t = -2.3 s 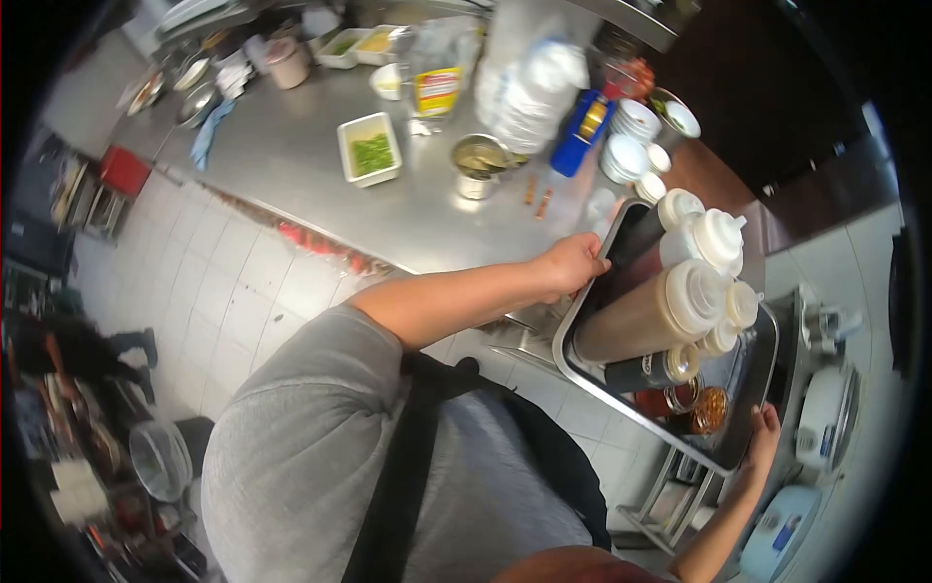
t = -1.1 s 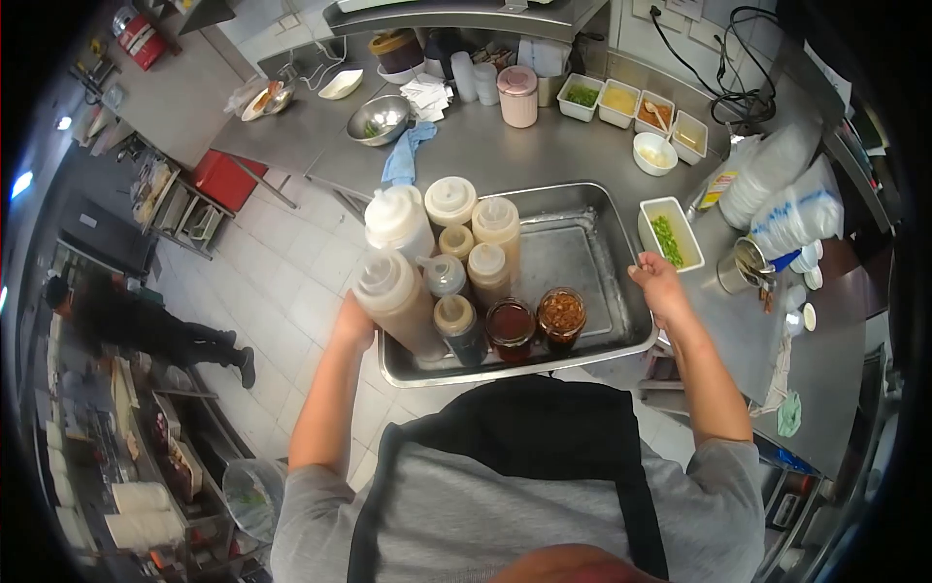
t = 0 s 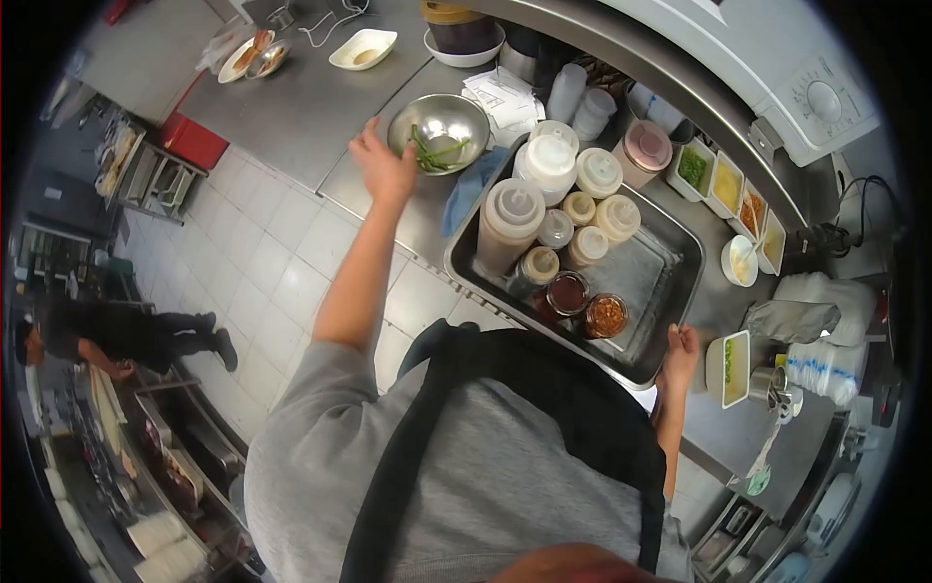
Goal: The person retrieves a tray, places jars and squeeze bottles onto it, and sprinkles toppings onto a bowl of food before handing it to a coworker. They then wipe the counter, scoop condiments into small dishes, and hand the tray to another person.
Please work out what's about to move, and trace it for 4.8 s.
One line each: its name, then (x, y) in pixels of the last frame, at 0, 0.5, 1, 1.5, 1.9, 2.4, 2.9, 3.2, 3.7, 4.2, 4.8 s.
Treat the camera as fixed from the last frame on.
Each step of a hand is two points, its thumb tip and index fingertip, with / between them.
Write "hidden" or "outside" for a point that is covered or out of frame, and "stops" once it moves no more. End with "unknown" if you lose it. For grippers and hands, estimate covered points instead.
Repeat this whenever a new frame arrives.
metal tray loaded with squeeze bottles and jars: (577, 262) (527, 222) (527, 225) (552, 206) stops
steel mixing bowl with greens: (438, 134) (366, 123) (353, 105) hidden hidden hidden hidden hidden hidden hidden hidden
white rectangular tub of chopped scallions: (728, 369) (728, 369) (728, 369) (728, 369) (738, 403) (748, 397) stops
green cloth: (759, 480) (759, 480) (759, 480) (759, 480) (759, 480) (759, 480) (780, 470) (761, 444) (761, 440) (761, 440) hidden
off-white rag: (766, 443) (766, 443) (766, 443) (766, 443) (766, 443) (766, 443) (766, 443) (759, 455) (784, 504) (768, 445) (808, 432)
small white dish of pale condiment: (797, 406) (797, 406) (797, 406) (797, 406) (797, 406) (797, 406) (797, 406) (797, 406) (797, 406) (799, 408) (820, 407)
left hand: (404, 138)/(374, 120) (334, 139)/(319, 128) (338, 128)/(325, 121) (256, 109)/(234, 107) (740, 363)/(747, 370) (751, 373)/(761, 370) (776, 484)/(792, 462) (773, 460)/(781, 452) (792, 461)/(809, 454) (793, 419)/(805, 404) (816, 419)/(826, 403)
right hand: (673, 326)/(675, 328) (620, 291)/(623, 290) (606, 266)/(612, 267) (750, 400)/(757, 392) (737, 425)/(737, 424) (764, 480)/(766, 478) (794, 475)/(794, 472) (775, 456)/(783, 448) (785, 511)/(790, 505) (775, 461)/(784, 448) (815, 435)/(817, 431)

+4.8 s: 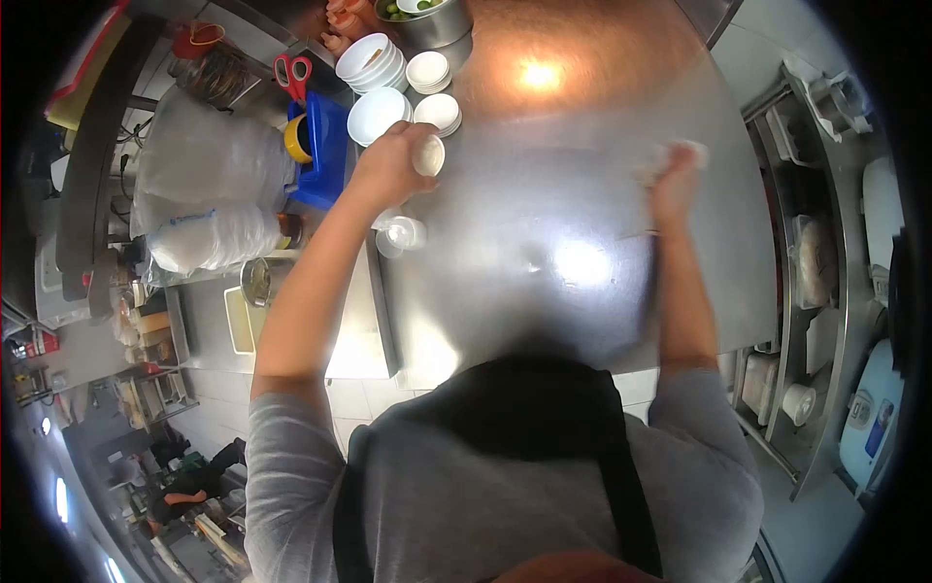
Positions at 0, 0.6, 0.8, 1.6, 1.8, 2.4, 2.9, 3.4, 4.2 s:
off-white rag: (674, 160) (498, 103) (498, 78) (639, 206) (472, 195) (728, 313) (700, 293) (517, 215) (732, 372)
small white dish of pale condiment: (428, 154) (431, 123) (466, 99) (496, 69) stops
clear plastic cups: (399, 232) (399, 232) (399, 232) (399, 232) (399, 232) (388, 193) (382, 187) stops
left hand: (429, 184)/(433, 134) (433, 148)/(436, 99) (465, 124)/(470, 79) (451, 110)/(446, 76) (395, 211)/(380, 169) (387, 168)/(367, 139) (352, 252)/(336, 224) (292, 362)/(268, 339) (311, 422)/(303, 408)
right hand: (667, 155)/(676, 142) (478, 106)/(460, 87) (476, 79)/(468, 59) (664, 199)/(664, 168) (448, 221)/(435, 190) (739, 323)/(752, 296) (670, 305)/(688, 287) (516, 226)/(494, 204) (720, 372)/(728, 374)

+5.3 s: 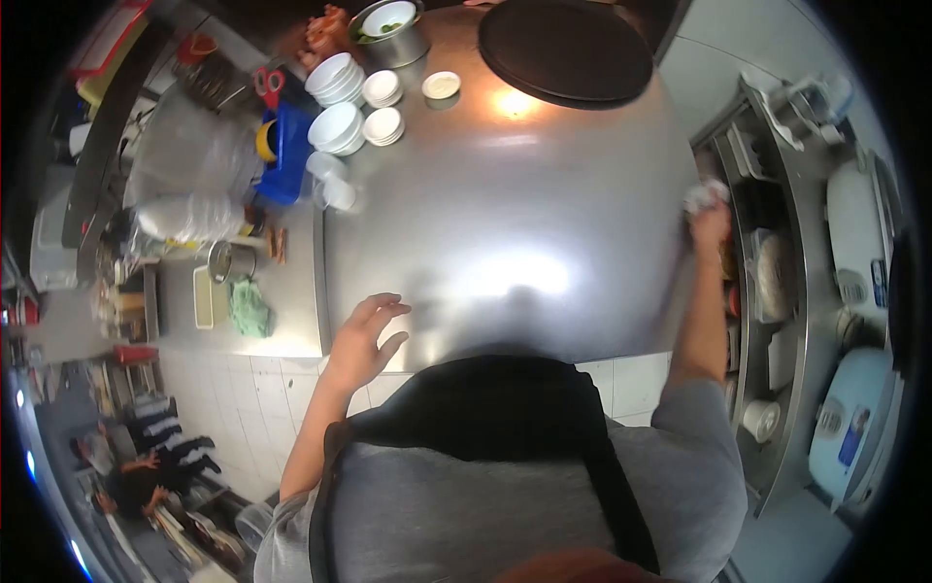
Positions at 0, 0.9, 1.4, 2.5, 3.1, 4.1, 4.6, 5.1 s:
white rectangular tub of chopped scallions: (208, 297) (208, 297) (208, 297) (162, 380) (158, 318) (158, 290) stops
green cloth: (249, 308) (249, 308) (249, 308) (198, 279) (228, 335) (276, 299) stops
off-white rag: (706, 201) (577, 309) (452, 282) (343, 290) stops
left hand: (401, 336)/(403, 311) (318, 455)/(310, 441) (238, 410)/(232, 402) (162, 393)/(163, 397) (154, 331)/(155, 331) (133, 303)/(128, 300) (140, 231)/(138, 227) (136, 234)/(132, 229)
right hand: (705, 208)/(706, 191) (549, 338)/(546, 312) (429, 294)/(422, 275) (189, 309)/(183, 290) (224, 362)/(212, 358) (370, 151)/(371, 128) (360, 129)/(365, 122) (368, 143)/(371, 134)

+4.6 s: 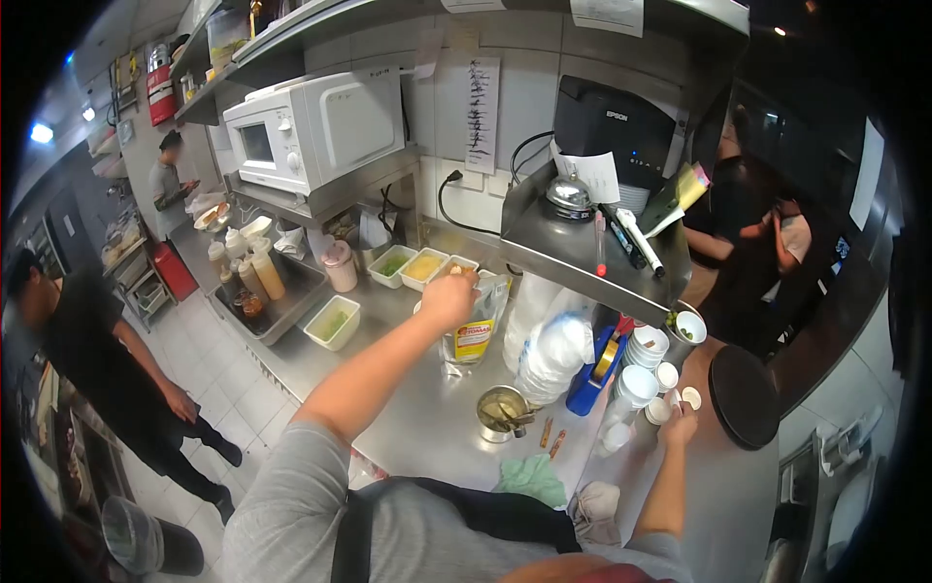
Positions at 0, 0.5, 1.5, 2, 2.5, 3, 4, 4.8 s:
off-white rag: (594, 510) (594, 510) (594, 510) (594, 510) (594, 510) (594, 510) (359, 372) (458, 413)
silver sauce pouch with yellow label: (472, 326) (468, 324) (472, 328) (477, 331) (468, 326) (380, 370) (351, 392) (346, 372)
left hand: (477, 295)/(472, 286) (469, 290)/(462, 278) (473, 286)/(465, 273) (475, 286)/(460, 254) (452, 276)/(448, 275) (344, 320)/(339, 316) (336, 353)/(332, 349) (318, 305)/(319, 303)
right hand: (677, 408)/(679, 405) (655, 414)/(658, 409) (664, 419)/(672, 409) (682, 429)/(695, 424) (668, 458)/(682, 445) (631, 530)/(644, 531) (352, 361)/(353, 341) (480, 413)/(476, 387)

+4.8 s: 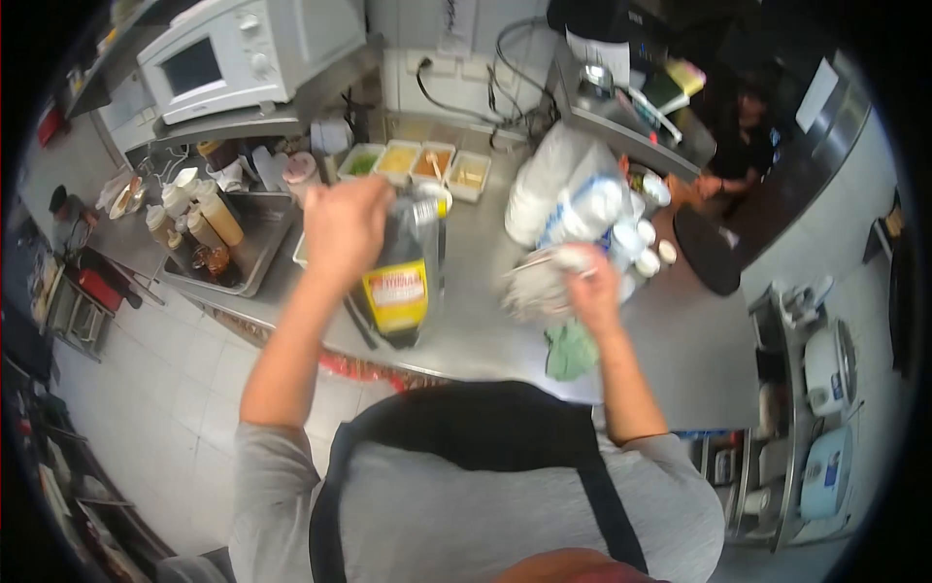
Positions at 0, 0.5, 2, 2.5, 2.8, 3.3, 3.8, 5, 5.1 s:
white rectangular tub of chopped scallions: (301, 251) (301, 251) (301, 251) (342, 242) (418, 251) (458, 255) (467, 260) stops
off-white rag: (542, 281) (637, 367) stops
silver sauce pouch with yellow label: (399, 277) (492, 191) (504, 180) stops
small white sauce dish: hidden hidden (646, 297) (646, 297) (646, 297) (646, 297) (646, 297) (646, 297) (648, 320)
left hand: (386, 197)/(382, 196) (494, 131)/(485, 129) (336, 287)/(306, 284) (345, 270)/(312, 231) (414, 295)/(383, 245) (454, 290)/(434, 236) (428, 305)/(392, 256) (489, 318)/(460, 270) (481, 316)/(452, 271)
right hand: (569, 273)/(565, 249) (659, 342)/(671, 333) (669, 263)/(671, 261) (388, 235)/(382, 229) (407, 262)/(409, 261) (445, 260)/(449, 262) (579, 265)/(579, 257) (648, 301)/(662, 296) (648, 320)/(657, 316)

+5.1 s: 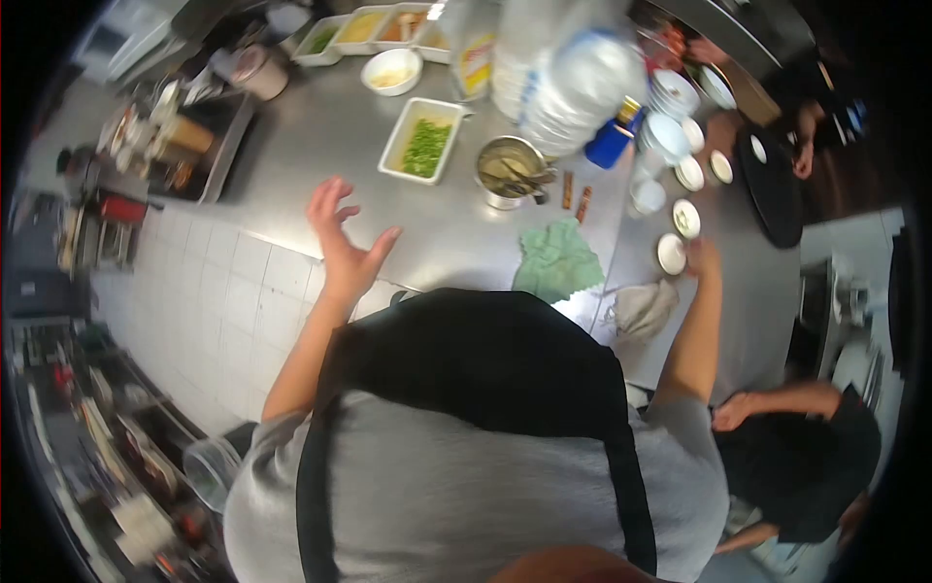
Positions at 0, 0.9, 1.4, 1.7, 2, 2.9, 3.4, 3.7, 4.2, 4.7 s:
small white sauce dish: (671, 254) (249, 179) (291, 103) (305, 95) (305, 91) (299, 52) (297, 70) (301, 74) (298, 62) (301, 62)
white plastic spoon: (401, 59) (401, 59) (407, 68) (417, 54) (407, 71) (383, 39) (391, 56) (402, 74) (403, 60) (334, 54)
left hand: (398, 228)/(339, 179) (263, 165)/(291, 160) (335, 93)/(358, 89) (345, 86)/(365, 84) (345, 82)/(364, 81) (322, 42)/(348, 39) (313, 64)/(343, 59) (322, 66)/(352, 65) (313, 55)/(344, 51) (321, 60)/(351, 49)
right hand: (679, 245)/(692, 243) (419, 29)/(421, 28) (400, 58)/(406, 54) (419, 49)/(420, 48) (408, 64)/(405, 68) (384, 43)/(378, 35) (396, 50)/(391, 44) (400, 70)/(400, 66) (406, 58)/(403, 54) (342, 53)/(325, 46)

